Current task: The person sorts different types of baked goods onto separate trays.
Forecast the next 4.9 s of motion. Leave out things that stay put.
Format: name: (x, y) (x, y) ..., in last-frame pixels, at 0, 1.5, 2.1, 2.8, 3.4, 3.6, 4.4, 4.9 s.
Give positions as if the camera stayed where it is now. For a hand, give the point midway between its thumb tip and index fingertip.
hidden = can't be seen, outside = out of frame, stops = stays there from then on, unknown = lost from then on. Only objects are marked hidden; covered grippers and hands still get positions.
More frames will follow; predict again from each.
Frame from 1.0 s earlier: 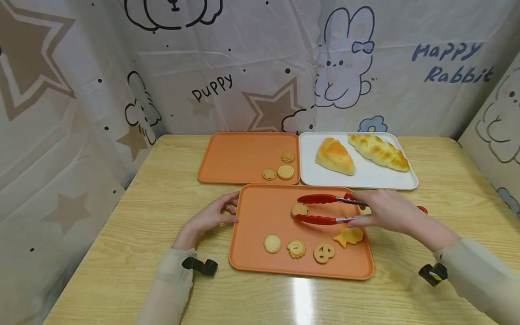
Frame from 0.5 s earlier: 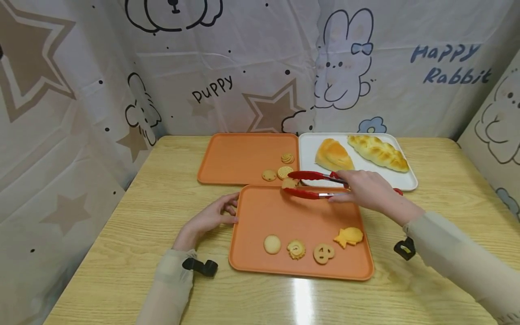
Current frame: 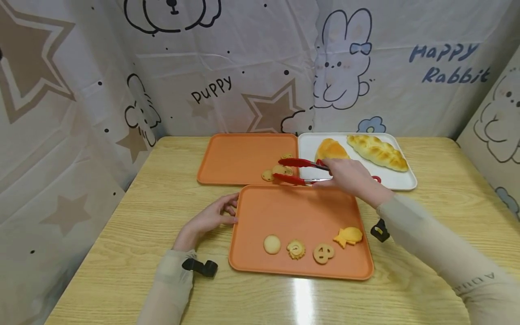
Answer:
red and steel tongs: (321, 173) (310, 168) (322, 198) (327, 227) (325, 238) (325, 237) (321, 206) (321, 190)
round speckled cookie: (279, 171) (270, 163) stops
plain pale round cookie: (272, 244) (272, 244) (272, 244) (272, 244) (272, 244) (271, 244) (271, 209) (274, 189)
right hand: (318, 179) (309, 176) (321, 204) (324, 229) (320, 239) (320, 237) (317, 209) (319, 194)

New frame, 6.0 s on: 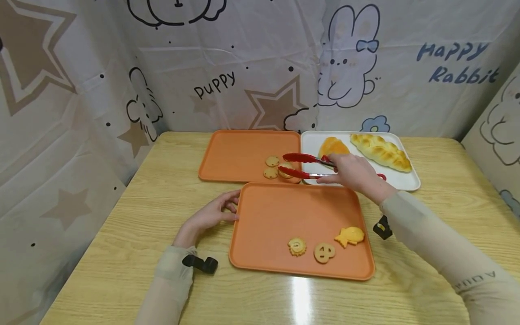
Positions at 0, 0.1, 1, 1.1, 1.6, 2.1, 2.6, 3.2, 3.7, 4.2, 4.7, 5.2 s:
red and steel tongs: (323, 170) (324, 171) (323, 169) (322, 168) (320, 166) (319, 155) (319, 149) (319, 148) (333, 158) (350, 176) (375, 191) (390, 201)
plain pale round cookie: (285, 166) (285, 166) (285, 165) (286, 165) (284, 164) (284, 150) (288, 144) stops
right hand: (322, 175) (322, 176) (320, 173) (320, 173) (320, 172) (317, 161) (316, 157) (316, 155) (328, 164) (346, 181) (366, 193) (380, 203)

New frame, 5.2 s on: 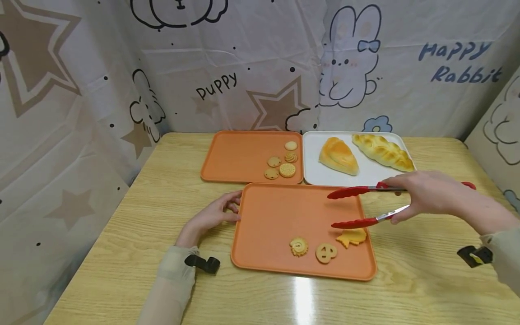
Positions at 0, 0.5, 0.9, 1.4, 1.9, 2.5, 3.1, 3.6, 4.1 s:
red and steel tongs: (392, 201) (402, 217) (404, 217) (396, 213) (376, 196) (353, 171) (328, 156) (311, 147) (303, 146)
fish-shaped cookie: (353, 237) (353, 237) (352, 234) (346, 222) (327, 200) (308, 171) (290, 153) (277, 145) (275, 144)
right hand: (382, 203) (392, 215) (395, 218) (387, 217) (367, 199) (346, 175) (323, 161) (306, 153) (300, 153)

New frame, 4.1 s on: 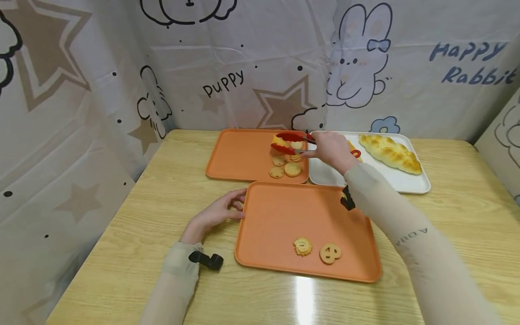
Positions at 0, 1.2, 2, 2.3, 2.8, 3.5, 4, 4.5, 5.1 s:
red and steel tongs: (310, 145) (321, 155) (339, 174) (348, 187) (357, 204) (361, 232) (359, 236) (353, 227) (336, 204)
scalloped lion-face cookie: (303, 246) (303, 246) (303, 246) (303, 246) (303, 246) (303, 246) (303, 247) (298, 237) (287, 206)
right hand: (306, 153) (317, 162) (338, 182) (344, 190) (353, 206) (355, 232) (354, 237) (351, 230) (335, 206)

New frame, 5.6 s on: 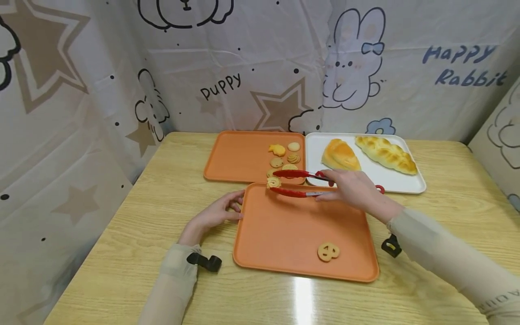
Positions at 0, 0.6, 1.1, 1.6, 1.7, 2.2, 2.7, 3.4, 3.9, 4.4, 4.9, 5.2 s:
red and steel tongs: (318, 186) (300, 174) (293, 171) (292, 171) (293, 171) (308, 180) (327, 196) (367, 220) (380, 241) (377, 239) (381, 239) (386, 241)
scalloped lion-face cookie: (274, 183) (260, 170) (257, 167) stops
pretzel-shaped cookie: (328, 251) (328, 251) (328, 251) (328, 251) (328, 251) (328, 251) (328, 251) (328, 251) (328, 251) (329, 245) (329, 241) (329, 240)
right hand: (318, 190) (299, 179) (291, 175) (292, 177) (292, 177) (305, 185) (325, 200) (361, 221) (373, 240) (370, 239) (375, 238) (382, 241)

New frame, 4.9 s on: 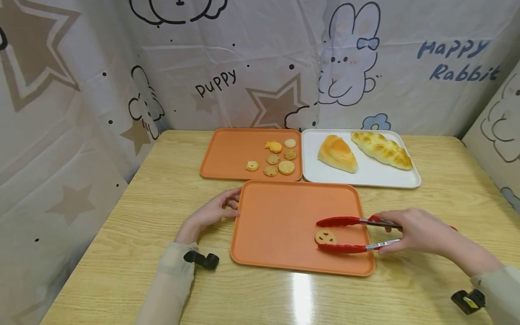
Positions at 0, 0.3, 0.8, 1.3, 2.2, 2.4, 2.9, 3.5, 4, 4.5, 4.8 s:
red and steel tongs: (377, 235) (382, 236) (363, 220) (340, 190) (299, 162) (294, 160) (289, 158) (297, 160) (327, 172) (360, 184) (370, 190)
pretzel-shaped cookie: (326, 237) (326, 236) (310, 219) (292, 186) (263, 154) (260, 153) stops
right hand: (371, 233) (378, 236) (358, 219) (336, 192) (298, 168) (293, 166) (287, 162) (298, 167) (328, 180) (357, 190) (367, 196)

